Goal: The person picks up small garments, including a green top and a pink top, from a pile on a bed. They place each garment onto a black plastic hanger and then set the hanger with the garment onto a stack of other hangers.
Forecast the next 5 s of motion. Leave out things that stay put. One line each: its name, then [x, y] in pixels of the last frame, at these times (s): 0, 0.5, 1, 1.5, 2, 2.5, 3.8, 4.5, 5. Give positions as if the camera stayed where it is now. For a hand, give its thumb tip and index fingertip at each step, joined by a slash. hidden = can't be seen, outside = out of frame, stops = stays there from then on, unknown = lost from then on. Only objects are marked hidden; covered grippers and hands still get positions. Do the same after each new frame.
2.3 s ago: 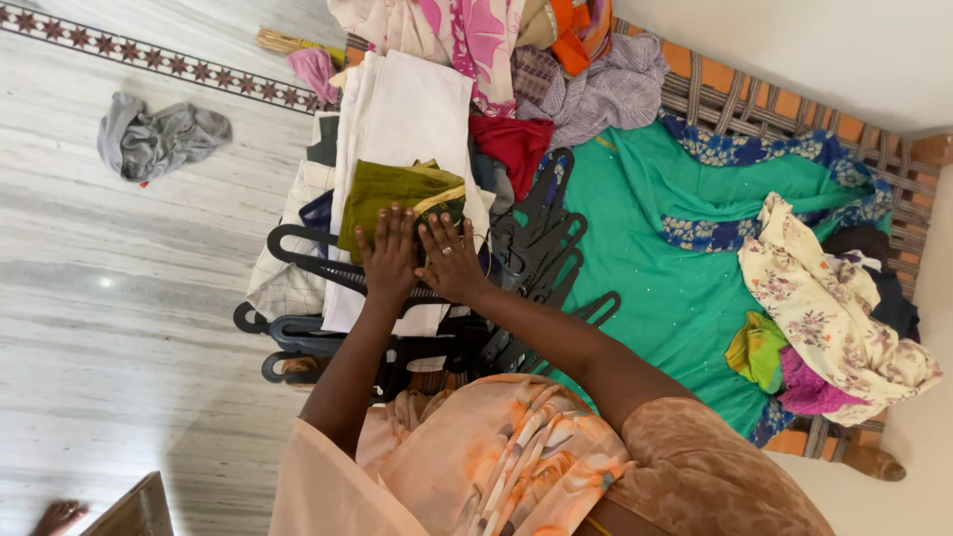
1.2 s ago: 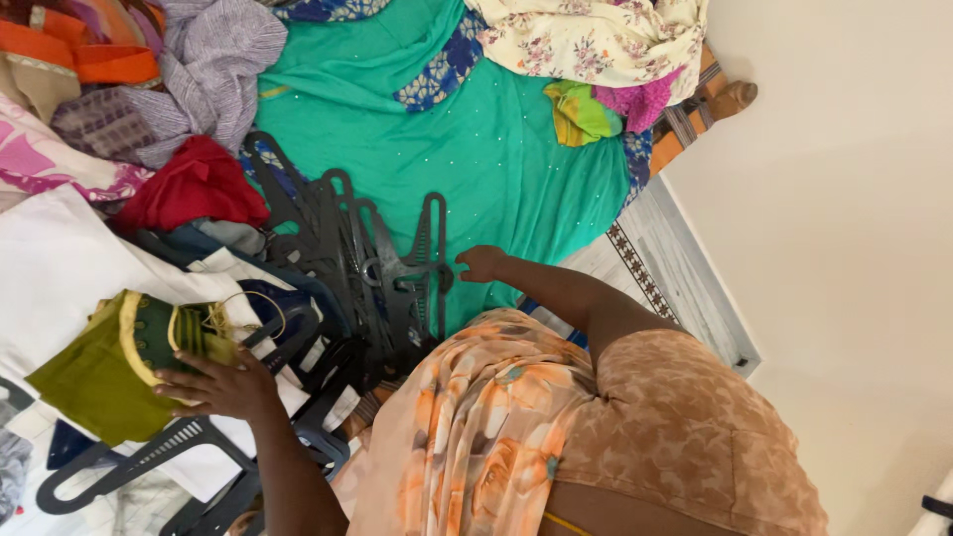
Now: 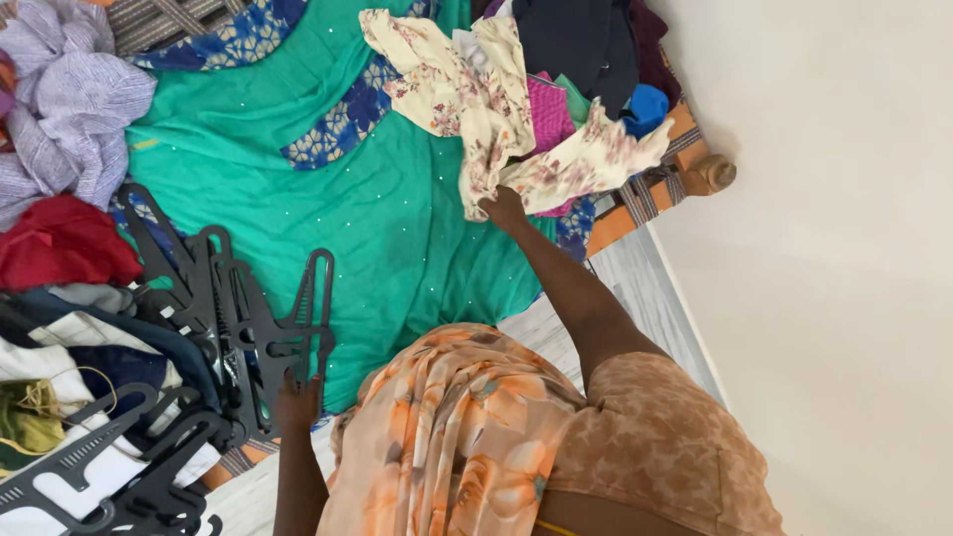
pink patterned blouse: [548, 119] [548, 119] [513, 126] [331, 303] [236, 332] [219, 351] [270, 389] [195, 153] [341, 220]
cream floral garment: [499, 119] [496, 70] [493, 2] stops
black plastic hanger: [305, 331] [299, 327] [301, 310] [302, 265] [283, 299] stops
left hand: [318, 367]/[287, 358] [309, 372]/[286, 368] [319, 378]/[298, 377] [333, 314]/[327, 305] [306, 323]/[299, 311] [234, 322]/[243, 322] [273, 369]/[276, 359] [294, 235]/[284, 222] [373, 298]/[364, 285]

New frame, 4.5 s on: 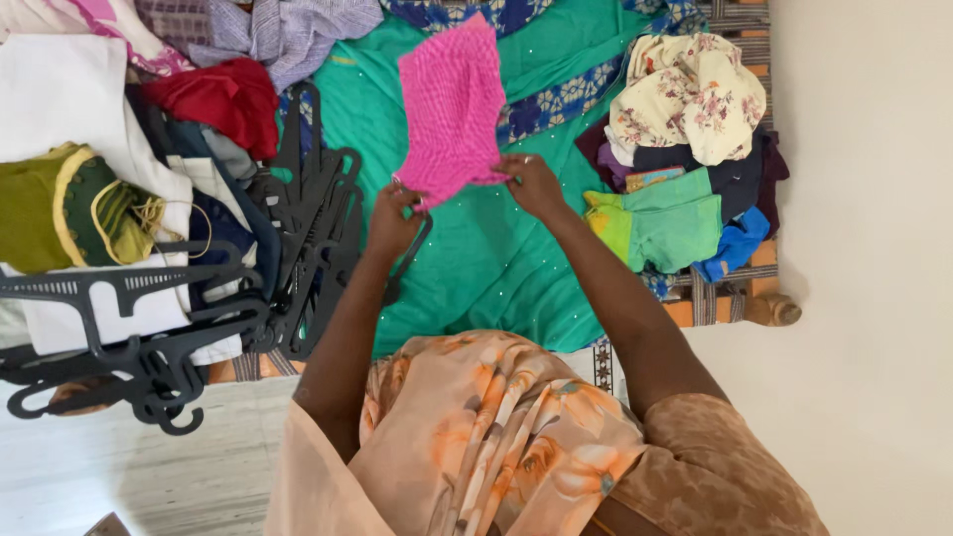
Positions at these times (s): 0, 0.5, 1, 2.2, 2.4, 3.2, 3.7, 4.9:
pink patterned blouse: [451, 113] [472, 242] [470, 262] [470, 195] [440, 227] [441, 273] [461, 240] [463, 280]
left hand: [423, 212]/[422, 198] [439, 298]/[434, 283] [444, 218]/[416, 205] [396, 248]/[416, 231] [395, 282]/[402, 266] [421, 246]/[416, 247] [457, 264]/[458, 260] [458, 282]/[448, 273]
right hand: [509, 182]/[494, 168] [504, 275]/[502, 262] [484, 211]/[500, 196] [562, 239]/[534, 217] [542, 271]/[528, 247] [483, 248]/[482, 245] [481, 272]/[472, 266] [464, 266]/[463, 254]

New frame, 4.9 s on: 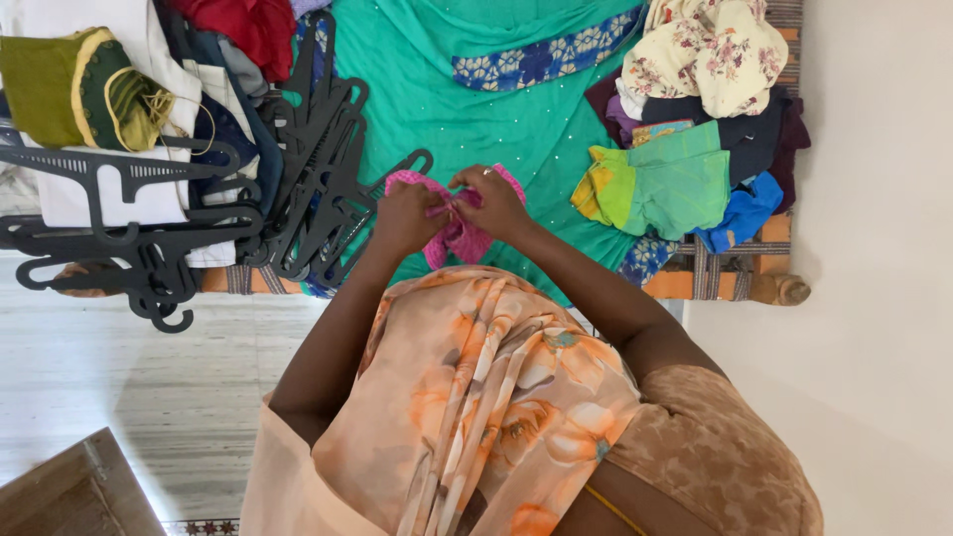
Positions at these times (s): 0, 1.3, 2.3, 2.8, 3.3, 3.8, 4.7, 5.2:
pink patterned blouse: [456, 223] [453, 189] [443, 189] [444, 207] [446, 207] [444, 206] [432, 218] [446, 219]
left hand: [449, 219]/[440, 210] [441, 197]/[449, 187] [436, 198]/[427, 168] [434, 199]/[433, 175] [440, 200]/[443, 181] [426, 198]/[434, 184] [414, 200]/[437, 191] [429, 219]/[436, 201]
right hand: [457, 203]/[458, 190] [461, 191]/[460, 185] [457, 206]/[452, 193] [455, 199]/[453, 190] [458, 191]/[447, 194] [456, 204]/[450, 203] [449, 211]/[444, 188] [462, 236]/[459, 221]

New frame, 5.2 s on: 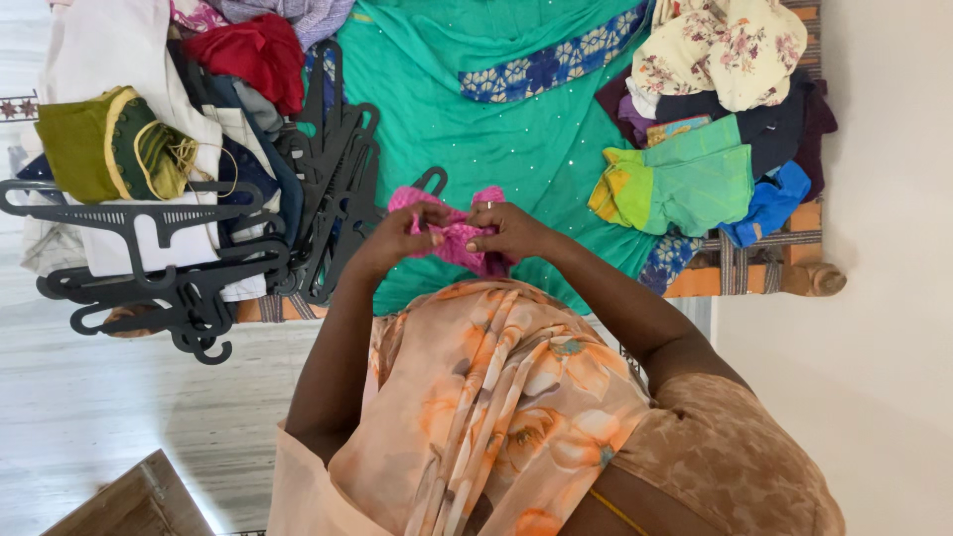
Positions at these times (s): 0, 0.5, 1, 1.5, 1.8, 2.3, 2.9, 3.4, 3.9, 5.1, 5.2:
left hand: [436, 237]/[441, 219] [445, 229]/[449, 224] [461, 214]/[472, 215] [461, 208]/[474, 211] [456, 207]/[471, 210] [449, 206]/[465, 208] [445, 209]/[463, 210] [458, 209]/[468, 211] [457, 213]/[463, 204] [451, 217]/[458, 212] [452, 217]/[459, 212]
right hand: [470, 250]/[467, 236] [501, 211]/[479, 184] [481, 214]/[470, 203] [475, 214]/[470, 204] [473, 217]/[470, 205] [474, 222]/[466, 214] [465, 220]/[466, 210] [469, 217]/[472, 210] [470, 225]/[454, 199] [485, 217]/[479, 200] [486, 216]/[479, 202]

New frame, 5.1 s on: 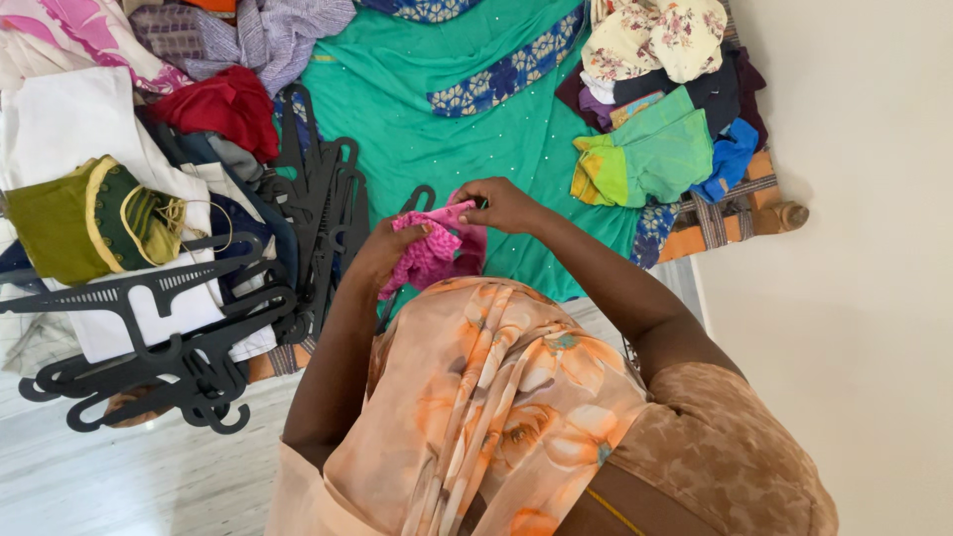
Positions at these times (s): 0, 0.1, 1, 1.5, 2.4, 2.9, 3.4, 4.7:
pink patterned blouse: [435, 246] [434, 246] [434, 242] [433, 234] [438, 235] [437, 235] [440, 236] [439, 222]
left hand: [429, 228]/[435, 222] [429, 228]/[435, 222] [435, 230]/[439, 222] [430, 234]/[438, 232] [435, 237]/[443, 225] [449, 239]/[445, 206] [444, 240]/[448, 213] [412, 238]/[374, 172]
right hand: [462, 222]/[453, 206] [463, 221]/[454, 208] [454, 232]/[449, 223] [463, 229]/[459, 217] [469, 233]/[463, 220] [469, 238]/[459, 226] [466, 238]/[465, 230] [494, 170]/[489, 159]

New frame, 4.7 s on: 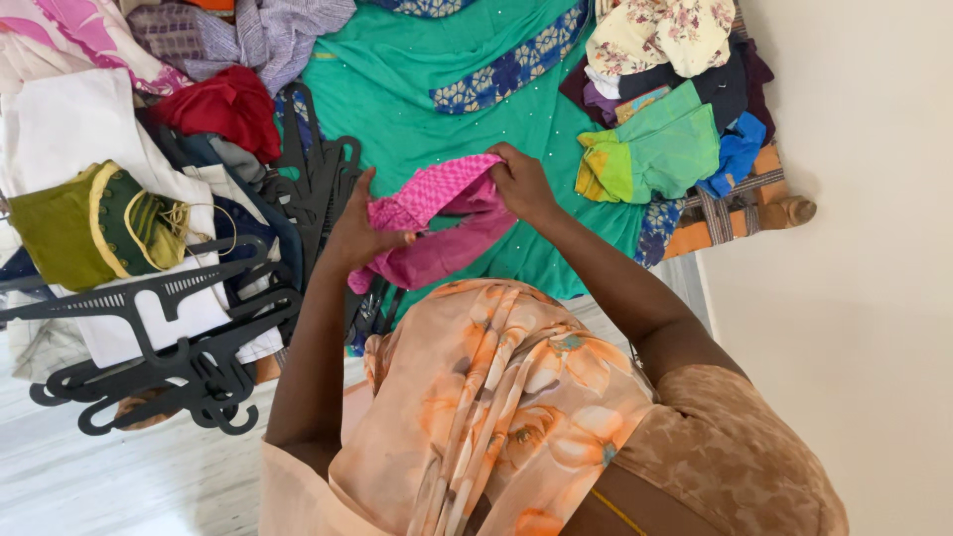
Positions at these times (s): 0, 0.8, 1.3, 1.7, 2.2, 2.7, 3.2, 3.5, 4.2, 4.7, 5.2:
pink patterned blouse: [439, 219] [456, 227] [461, 118] [464, 157] [463, 211] [446, 219] [447, 218] [454, 203] [477, 210] [452, 162] [453, 147]
left hand: [412, 237]/[371, 171] [372, 250]/[364, 226] [353, 144]/[349, 124] [416, 234]/[405, 217] [395, 281]/[383, 277] [372, 194]/[365, 188] [366, 187]/[361, 194] [398, 190]/[394, 186] [477, 245]/[466, 246] [388, 144]/[374, 141] [439, 264]/[438, 240]
right hand: [494, 165]/[488, 154] [545, 205]/[549, 194] [582, 97]/[577, 73] [559, 199]/[561, 172] [555, 225]/[563, 215] [486, 167]/[495, 142] [502, 168]/[510, 161] [493, 176]/[497, 162] [498, 235]/[490, 202] [482, 138]/[479, 125] [512, 205]/[501, 199]

